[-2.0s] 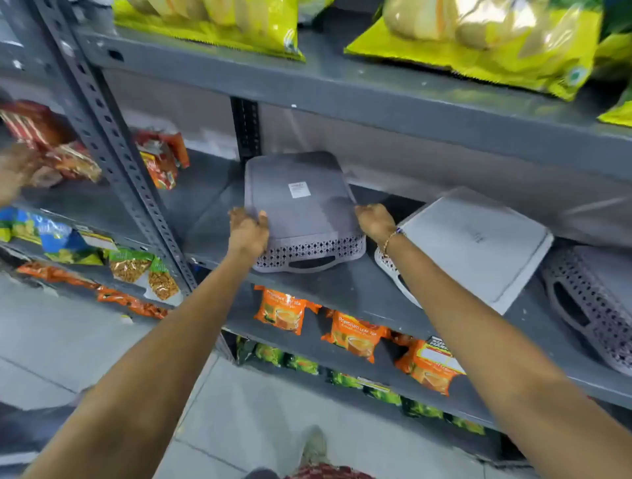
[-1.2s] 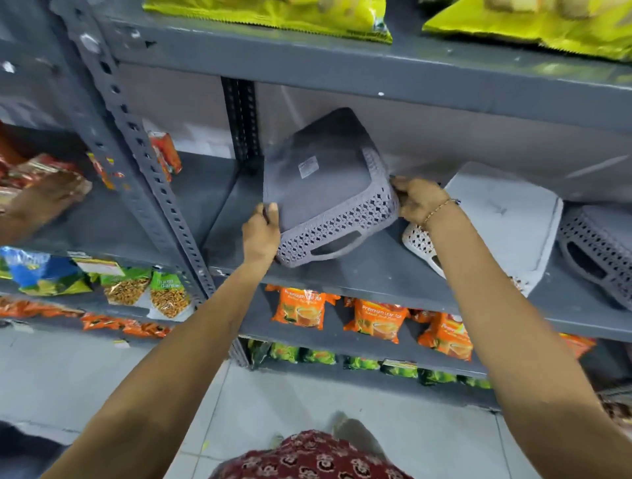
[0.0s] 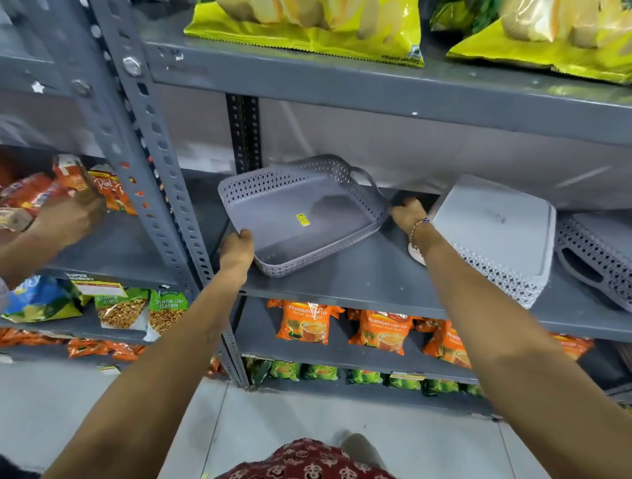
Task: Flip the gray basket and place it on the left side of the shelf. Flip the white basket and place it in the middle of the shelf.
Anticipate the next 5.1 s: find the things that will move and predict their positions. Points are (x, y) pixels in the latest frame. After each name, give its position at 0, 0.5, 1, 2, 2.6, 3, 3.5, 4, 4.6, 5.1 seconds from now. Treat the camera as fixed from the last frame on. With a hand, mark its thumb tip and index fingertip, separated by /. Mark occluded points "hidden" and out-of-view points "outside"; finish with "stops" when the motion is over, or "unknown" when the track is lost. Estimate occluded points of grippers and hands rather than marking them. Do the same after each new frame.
gray plastic basket: (302, 213) (308, 218) (319, 224) (277, 216) stops
white plastic basket: (491, 239) (491, 239) (491, 239) (481, 236) (511, 210) (474, 221) (452, 236) (468, 236) (473, 242) (461, 241)
left hand: (241, 232)/(244, 239) (240, 210)/(236, 219) (238, 196)/(238, 210) (487, 291)/(490, 238) (521, 263)/(495, 215) (479, 223)/(464, 233) (436, 242)/(423, 252) (446, 219)/(407, 228) (439, 213)/(409, 214) (626, 276)/(610, 247)
right hand: (391, 215)/(392, 211) (386, 223)/(391, 218) (391, 248)/(393, 249) (556, 283)/(545, 277) (583, 241)/(579, 240) (583, 257)/(571, 250) (545, 219)/(549, 217) (571, 243)/(568, 242) (599, 275)/(595, 273) outside

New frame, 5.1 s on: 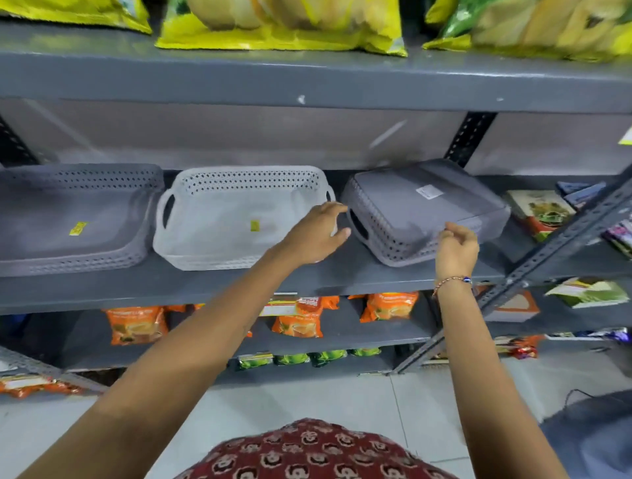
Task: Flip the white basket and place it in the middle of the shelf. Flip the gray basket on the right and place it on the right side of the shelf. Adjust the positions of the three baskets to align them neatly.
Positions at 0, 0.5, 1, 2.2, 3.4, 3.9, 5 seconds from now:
white plastic basket: (245, 217) (245, 217) (245, 217) (245, 217) (245, 217) (261, 221) (272, 218)
gray plastic basket: (425, 210) (439, 208) (463, 171) (427, 210) stops
left hand: (353, 233)/(349, 206) (403, 271)/(379, 212) (409, 195)/(398, 162) (439, 260)/(425, 258) (339, 268)/(326, 234) (313, 260)/(324, 251) (317, 258)/(331, 252)
right hand: (452, 236)/(448, 229) (466, 256)/(449, 253) (505, 185)/(504, 181) (477, 246)/(471, 237) (437, 261)/(428, 242) (432, 254)/(419, 248) (429, 254)/(416, 245)

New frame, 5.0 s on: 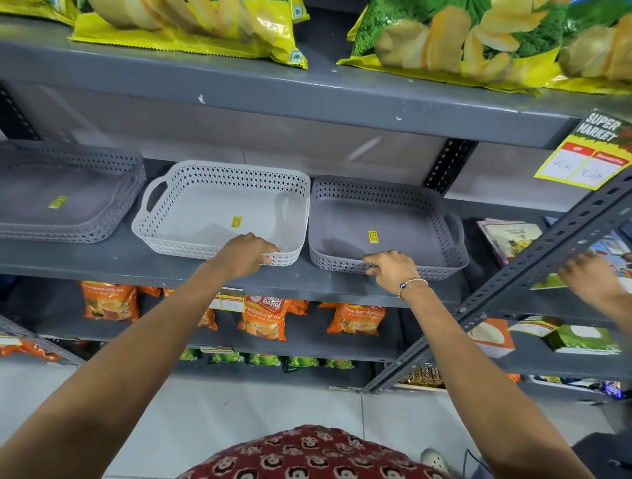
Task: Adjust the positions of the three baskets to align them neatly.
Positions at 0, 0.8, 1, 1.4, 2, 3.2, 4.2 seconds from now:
gray plastic basket: (55, 193) (55, 193) (55, 193) (65, 192) (79, 196) (74, 200) (50, 198)
white plastic basket: (225, 213) (225, 216) (225, 216) (215, 213) (216, 214) (207, 212) (191, 214)
left hand: (258, 257)/(276, 253) (243, 222)/(248, 221) (182, 215)/(190, 215) (73, 237)/(80, 216) (65, 242)/(66, 243) (74, 244)/(89, 241) (140, 238)/(146, 204)
right hand: (371, 268)/(363, 258) (326, 232)/(323, 233) (248, 225)/(245, 226) (158, 242)/(172, 232) (176, 250)/(183, 247) (174, 250)/(179, 249) (221, 233)/(226, 234)

